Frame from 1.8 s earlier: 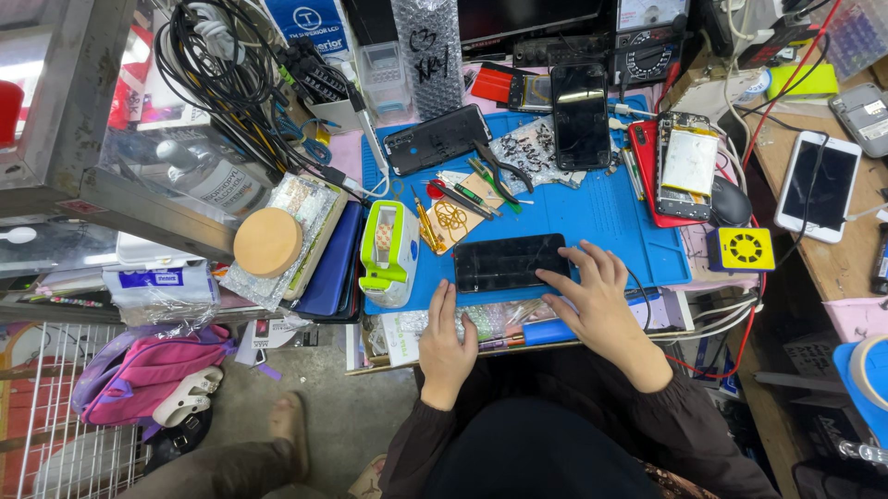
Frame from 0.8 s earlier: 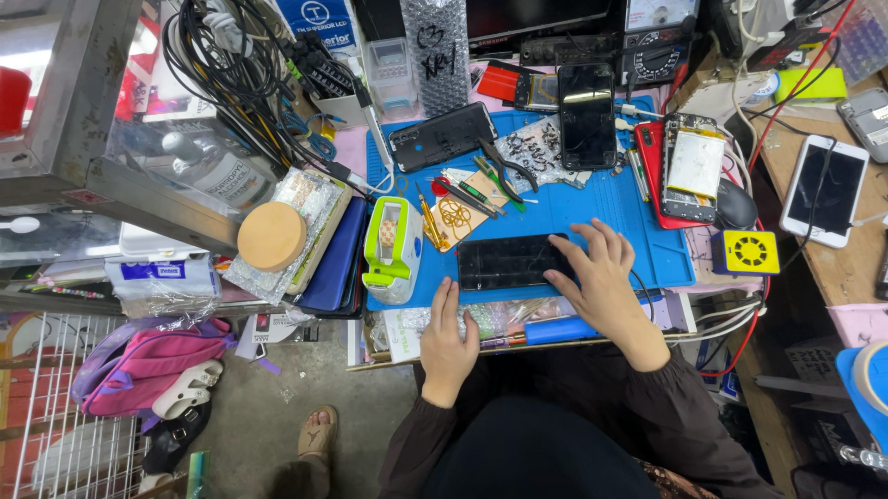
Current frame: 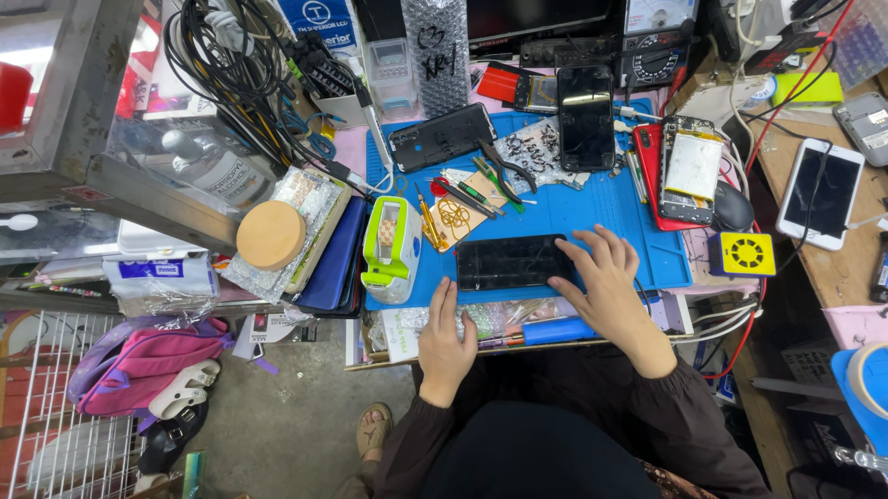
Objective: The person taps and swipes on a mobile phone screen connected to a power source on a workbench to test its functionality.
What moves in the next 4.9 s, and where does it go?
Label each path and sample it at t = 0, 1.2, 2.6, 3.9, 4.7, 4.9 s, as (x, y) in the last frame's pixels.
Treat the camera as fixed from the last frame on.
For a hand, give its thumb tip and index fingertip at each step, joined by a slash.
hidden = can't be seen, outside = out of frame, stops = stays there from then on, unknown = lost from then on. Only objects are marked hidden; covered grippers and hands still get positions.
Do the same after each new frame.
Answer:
right hand: (553, 283)/(561, 244) (542, 298)/(553, 239) (545, 290)/(552, 234) stops

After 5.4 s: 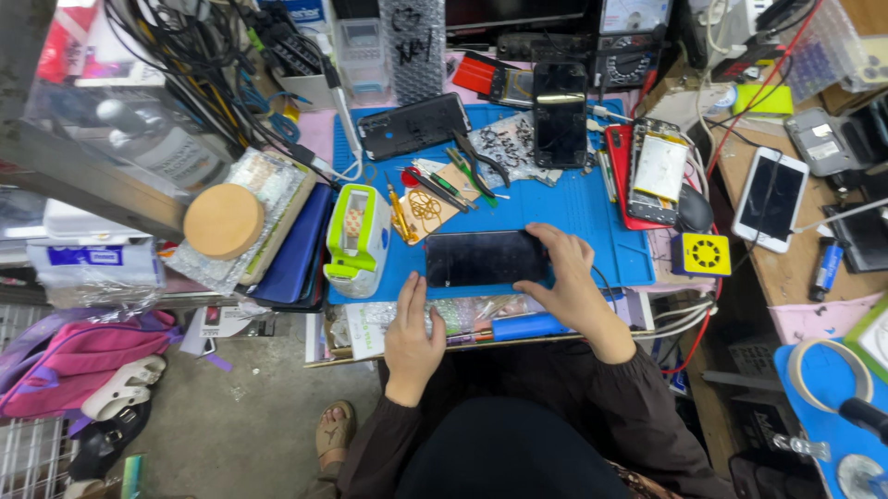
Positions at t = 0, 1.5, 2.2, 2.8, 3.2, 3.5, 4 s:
right hand: (517, 289)/(528, 230) (521, 284)/(524, 231) (428, 438)/(407, 423) (534, 295)/(543, 244) (524, 295)/(531, 248) (521, 294)/(527, 249) (519, 280)/(529, 234)

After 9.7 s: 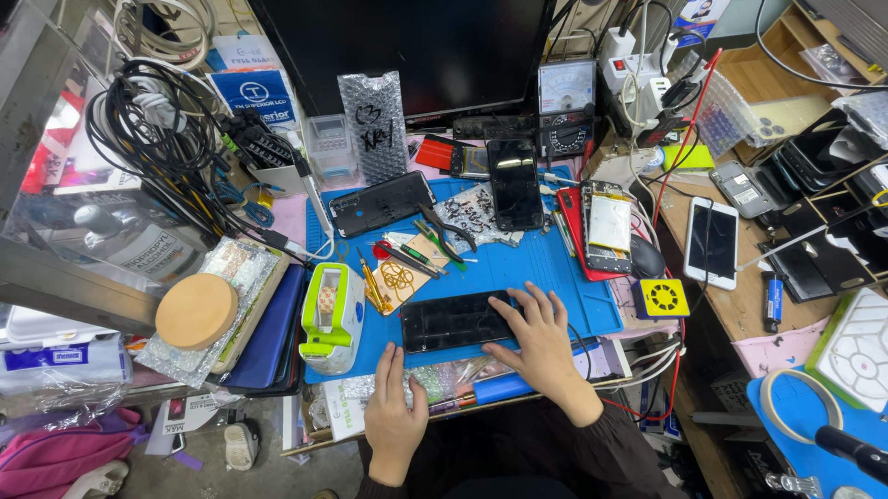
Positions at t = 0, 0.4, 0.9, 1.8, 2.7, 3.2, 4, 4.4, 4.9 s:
right hand: (485, 348)/(494, 299) (485, 346)/(511, 283) (486, 348)/(495, 299) (491, 354)/(473, 331) (494, 347)/(496, 313) (484, 343)/(486, 306) (481, 345)/(481, 309) (480, 352)/(480, 318) (484, 358)/(483, 322)

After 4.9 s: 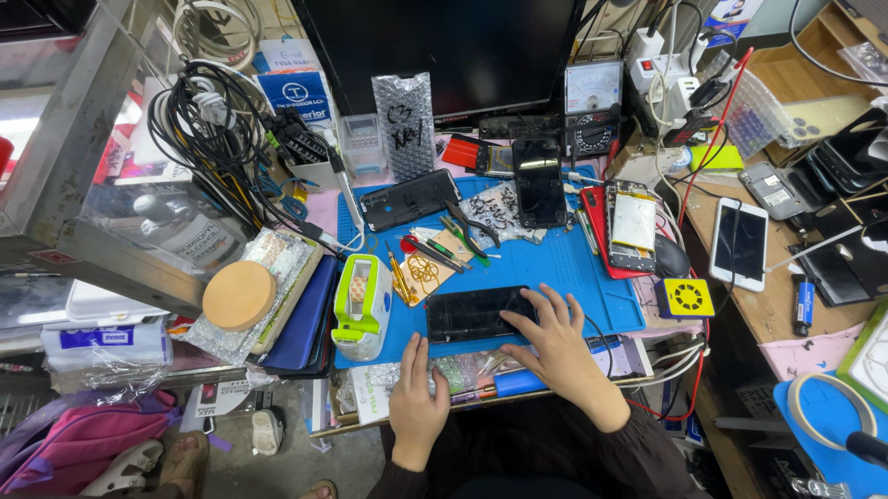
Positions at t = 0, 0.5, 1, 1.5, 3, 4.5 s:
right hand: (505, 350)/(504, 315) (505, 344)/(508, 303) (514, 345)/(523, 287) (513, 344)/(501, 285) (462, 302)/(429, 304) (462, 334)/(436, 333)

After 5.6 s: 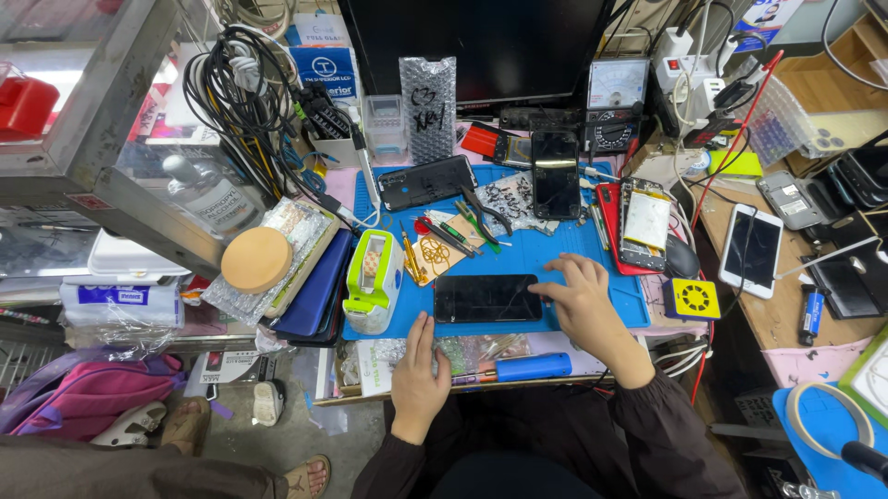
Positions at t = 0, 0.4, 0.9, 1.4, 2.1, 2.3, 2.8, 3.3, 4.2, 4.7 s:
right hand: (560, 302)/(536, 295) (562, 309)/(535, 295) (506, 305)/(496, 265) (476, 284)/(434, 279) (482, 281)/(449, 281) (492, 277)/(473, 275) (506, 284)/(467, 268) (525, 298)/(494, 267) (437, 352)/(434, 306) (459, 342)/(468, 292)

